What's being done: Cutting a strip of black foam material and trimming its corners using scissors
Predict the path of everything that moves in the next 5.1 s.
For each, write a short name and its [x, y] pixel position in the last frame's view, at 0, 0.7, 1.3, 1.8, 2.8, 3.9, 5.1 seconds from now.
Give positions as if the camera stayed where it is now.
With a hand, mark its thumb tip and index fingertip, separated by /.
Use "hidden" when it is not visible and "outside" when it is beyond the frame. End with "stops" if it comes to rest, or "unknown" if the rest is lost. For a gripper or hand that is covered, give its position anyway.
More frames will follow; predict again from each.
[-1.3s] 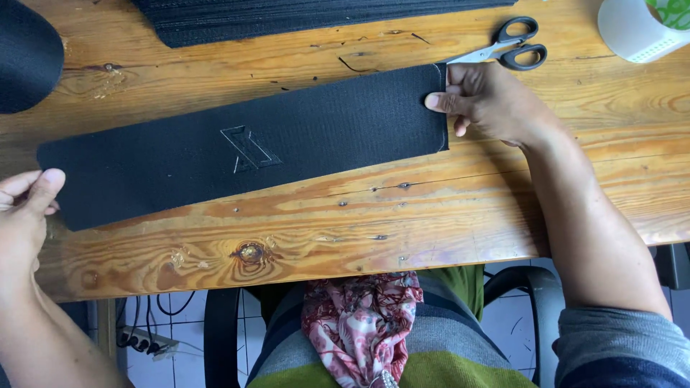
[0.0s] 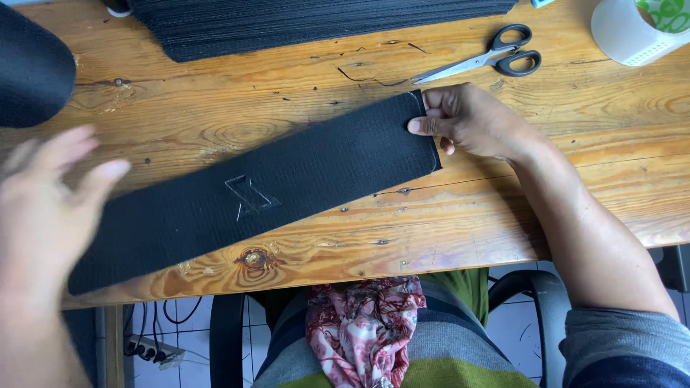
black foam strip with embossed logo: [259, 192] [281, 236] [269, 229] [265, 224] [258, 209] [252, 209] [250, 203]
black-handled scissors: [488, 58] [488, 58] [488, 58] [488, 58] [461, 68] [407, 92] [393, 106]
left hand: [122, 165]/[92, 132] [366, 146]/[316, 155] [333, 137]/[294, 160] [320, 123]/[288, 151] [296, 107]/[292, 119] [288, 101]/[287, 117] [288, 97]/[289, 110]
right hand: [409, 128]/[425, 131] [386, 136]/[399, 139] [373, 132]/[379, 141] [396, 92]/[396, 91] [486, 82]/[486, 68] [396, 131]/[401, 114] [382, 145]/[399, 125]

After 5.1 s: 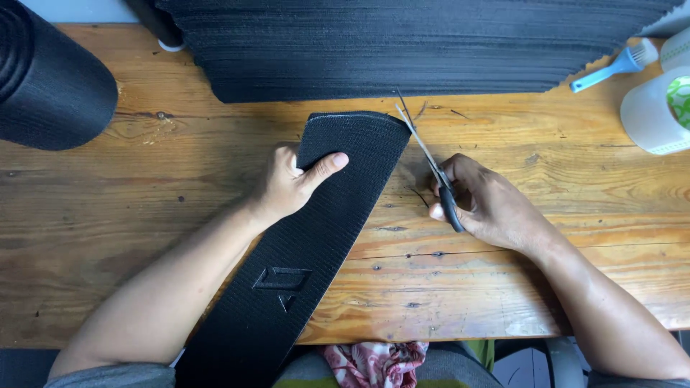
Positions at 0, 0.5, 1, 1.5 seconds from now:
left hand: [339, 157]/[336, 167] [344, 162]/[339, 173] [341, 164]/[339, 171] [346, 165]/[327, 180]
right hand: [425, 211]/[441, 190] [421, 209]/[432, 194] [420, 209]/[433, 195] [418, 209]/[429, 199]

